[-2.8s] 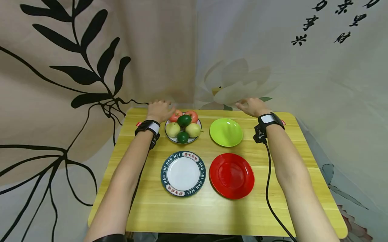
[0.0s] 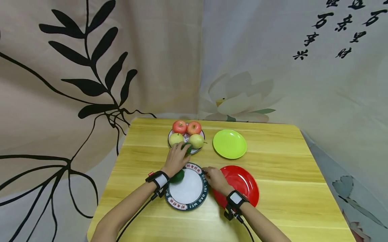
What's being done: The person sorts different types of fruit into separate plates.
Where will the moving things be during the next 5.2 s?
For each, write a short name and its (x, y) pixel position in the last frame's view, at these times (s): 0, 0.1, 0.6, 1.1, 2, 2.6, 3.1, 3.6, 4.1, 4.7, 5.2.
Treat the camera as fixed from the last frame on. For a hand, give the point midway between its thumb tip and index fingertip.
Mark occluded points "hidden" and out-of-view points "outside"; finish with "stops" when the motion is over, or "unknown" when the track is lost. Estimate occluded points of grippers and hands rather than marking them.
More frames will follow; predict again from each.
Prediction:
dark green avocado: (187, 149) (187, 147) (188, 147) (193, 166) (198, 179) stops
yellow-green pear: (196, 141) (196, 141) (196, 141) (196, 141) (196, 141) (198, 142) (199, 142) (242, 168) (249, 181) stops
left hand: (192, 152) (193, 149) (193, 152) (199, 171) (203, 157) (203, 144) (204, 144) (246, 168) (254, 183) (235, 167) (189, 139)
right hand: (204, 174) (204, 174) (204, 174) (205, 174) (221, 167) (259, 185) stops

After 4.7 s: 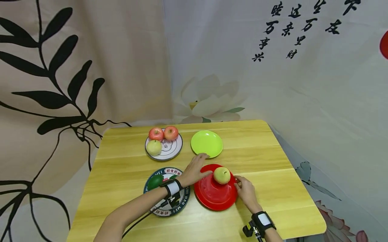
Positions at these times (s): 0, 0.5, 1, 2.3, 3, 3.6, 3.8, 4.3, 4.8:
yellow-green pear: (154, 147) (157, 147) (155, 146) (207, 184) stops
red apple: (171, 133) (171, 133) (171, 133) (171, 133) (171, 133) (171, 133) (173, 133) (173, 134) (192, 132)
left hand: (211, 164) (165, 143) (160, 143) (215, 187) (205, 166) (178, 130) (179, 133) (178, 136) (195, 134)
right hand: (236, 181) (236, 181) (236, 181) (236, 180) (237, 175) (225, 141) (224, 142) stops

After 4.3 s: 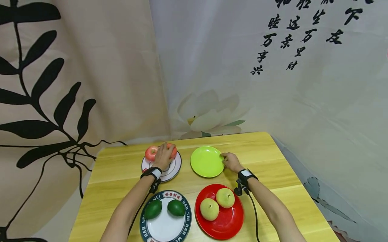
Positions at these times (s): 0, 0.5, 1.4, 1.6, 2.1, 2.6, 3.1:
red apple: (170, 151) (190, 149) (213, 157) stops
red apple: (152, 153) (152, 153) (152, 153) (152, 153) (154, 153) (164, 151) (198, 155)
left hand: (175, 153) (194, 151) (210, 153) (186, 146) (159, 152) (169, 151) (202, 155)

